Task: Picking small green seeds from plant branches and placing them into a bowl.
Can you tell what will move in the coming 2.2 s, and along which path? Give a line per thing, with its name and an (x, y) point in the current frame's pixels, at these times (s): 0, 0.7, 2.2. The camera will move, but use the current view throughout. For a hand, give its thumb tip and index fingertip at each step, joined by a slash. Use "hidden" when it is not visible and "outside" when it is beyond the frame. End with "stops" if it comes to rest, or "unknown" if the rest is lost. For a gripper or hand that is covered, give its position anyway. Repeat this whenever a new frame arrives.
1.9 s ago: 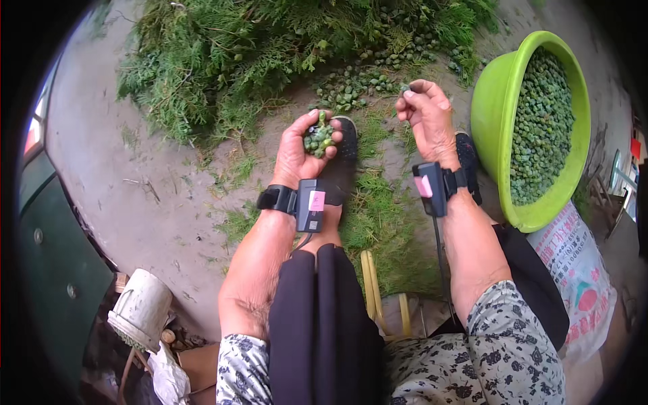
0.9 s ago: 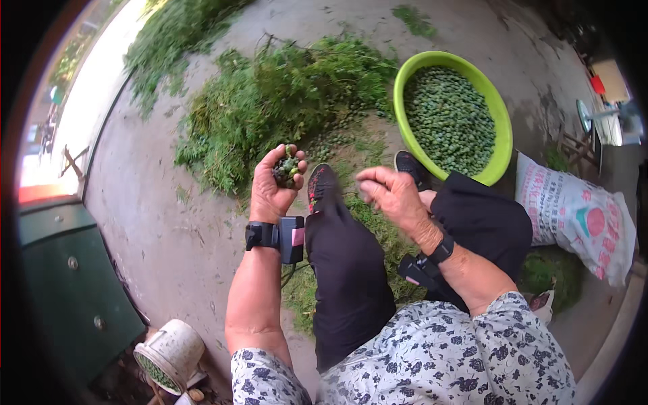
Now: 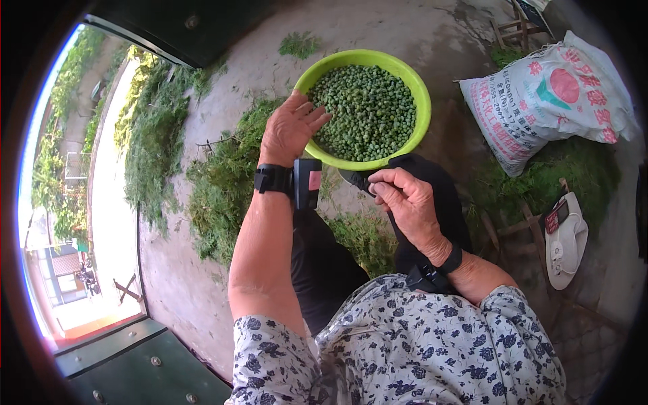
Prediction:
left hand: (294, 94)/(308, 99) (262, 231)/(264, 211) (219, 275)/(218, 257)
right hand: (378, 186)/(373, 180) (347, 214)/(343, 206) (337, 217)/(330, 214)

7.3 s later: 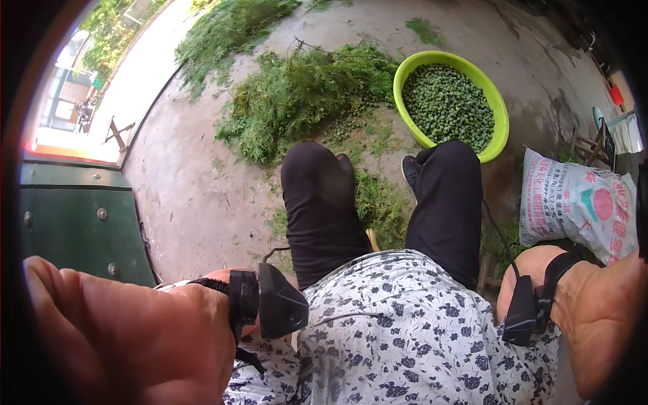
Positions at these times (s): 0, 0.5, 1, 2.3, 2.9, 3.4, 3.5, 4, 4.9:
clump of green seeds and leaf bits: hidden hidden hidden hidden hidden hidden (330, 122) (326, 120) (282, 99)

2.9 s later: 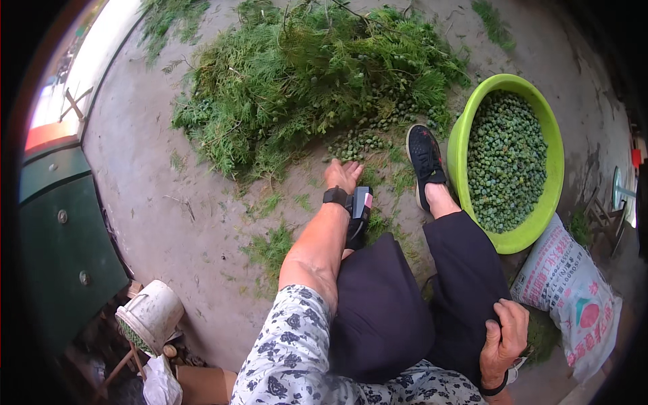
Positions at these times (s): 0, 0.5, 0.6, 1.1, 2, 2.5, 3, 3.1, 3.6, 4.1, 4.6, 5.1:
clump of green seeds and leaf bits: hidden hidden (338, 120) (335, 125) (264, 204) (383, 380) (390, 368) (392, 366) (398, 349) (400, 344) (403, 339) (404, 339)
left hand: (336, 156)/(341, 161) (322, 120)/(333, 120) (321, 114)/(333, 110) (317, 114)/(327, 111) (225, 165)/(239, 167) (366, 373)/(384, 380) (384, 358)/(399, 362) (389, 355)/(403, 358) (400, 334)/(410, 337) (406, 331)/(414, 332) (411, 324)/(417, 326) (413, 324)/(419, 325)
right hand: (491, 319)/(499, 307) (495, 318)/(500, 305) (496, 317)/(499, 303) (493, 315)/(496, 302) (482, 311)/(492, 304) outside/(441, 388) (446, 404)/(446, 399) (457, 378)/(461, 371) (422, 365)/(427, 362) (437, 360)/(436, 351) (432, 350)/(435, 343) (489, 344)/(484, 333)

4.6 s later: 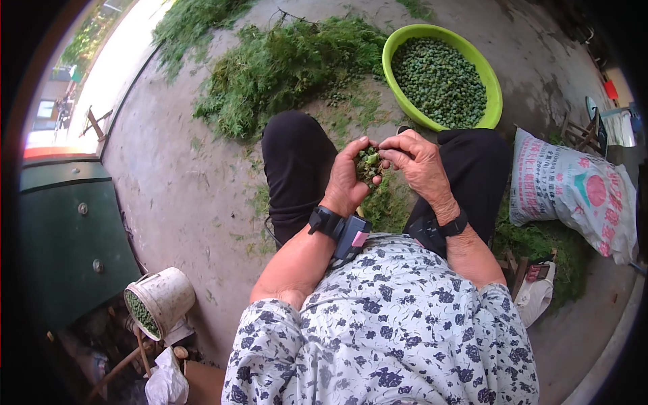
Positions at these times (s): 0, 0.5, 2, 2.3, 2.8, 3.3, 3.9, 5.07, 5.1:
clump of green seeds and leaf bits: (368, 164) (369, 165) (374, 168) (374, 166) (373, 168) (376, 165) (375, 167) (381, 177) (381, 176)
left hand: (364, 138)/(372, 145) (366, 138)/(375, 146) (368, 138)/(379, 145) (368, 136)/(382, 148) (365, 136)/(380, 146) (367, 134)/(385, 147) (362, 130)/(384, 149) (392, 157)/(391, 158) (391, 154)/(390, 157)
right hand: (389, 151)/(387, 144) (426, 119)/(417, 115) (379, 151)/(380, 147) (432, 115)/(423, 110) (381, 159)/(381, 152) (396, 140)/(394, 135) (396, 149)/(395, 142) (416, 135)/(409, 129) (431, 121)/(422, 117)

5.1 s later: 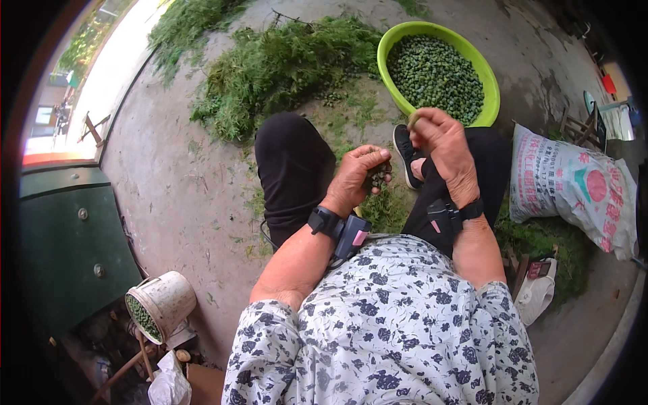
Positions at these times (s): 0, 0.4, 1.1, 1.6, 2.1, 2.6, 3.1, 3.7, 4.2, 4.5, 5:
clump of green seeds and leaf bits: (378, 175) (372, 170) (359, 158) (349, 145) (349, 143) (350, 146) (356, 149) (357, 152) (361, 154) stops
small bunch of green seeds: hidden hidden hidden hidden (379, 155) hidden hidden (400, 140) (403, 138) (394, 143) (390, 149)
left hand: (387, 154)/(386, 157) (370, 140)/(378, 149) (347, 132)/(362, 139) (332, 124)/(347, 124) (331, 124)/(344, 122) (331, 127)/(346, 122) (338, 127)/(355, 122) (340, 131)/(358, 125) (345, 132)/(363, 128) stops
right hand: (427, 118)/(417, 114) (385, 159)/(381, 152) (405, 138)/(400, 127) (367, 162)/(372, 145) (386, 153)/(381, 146) (383, 144)/(375, 136) (373, 153)/(372, 140) (384, 139)/(378, 131) (388, 139)/(383, 131) (372, 142)/(372, 137) (382, 134)/(380, 133)

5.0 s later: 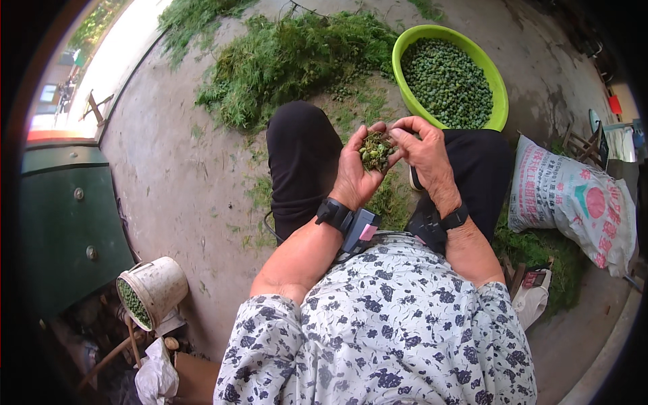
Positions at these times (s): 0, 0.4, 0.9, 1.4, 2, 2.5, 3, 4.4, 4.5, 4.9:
clump of green seeds and leaf bits: (376, 151) (366, 143) (364, 143) (361, 141) (358, 143) (363, 146) (368, 152) (372, 147) stops
small bunch of green seeds: (403, 148) (400, 153) (396, 158) (402, 151) (420, 152) hidden hidden hidden hidden hidden
left hand: (362, 127)/(380, 125) (348, 123)/(368, 116) (346, 124)/(367, 114) (344, 124)/(363, 113) (344, 125)/(359, 117) (348, 123)/(367, 120) (354, 124)/(375, 119) stops
right hand: (397, 132)/(394, 131) (397, 145)/(393, 143) (383, 162)/(385, 150) (386, 152)/(385, 143) (424, 137)/(422, 133) (494, 105)/(484, 100) (379, 152)/(378, 136) (412, 129)/(407, 126) (404, 135)/(399, 131) (399, 138)/(397, 135)

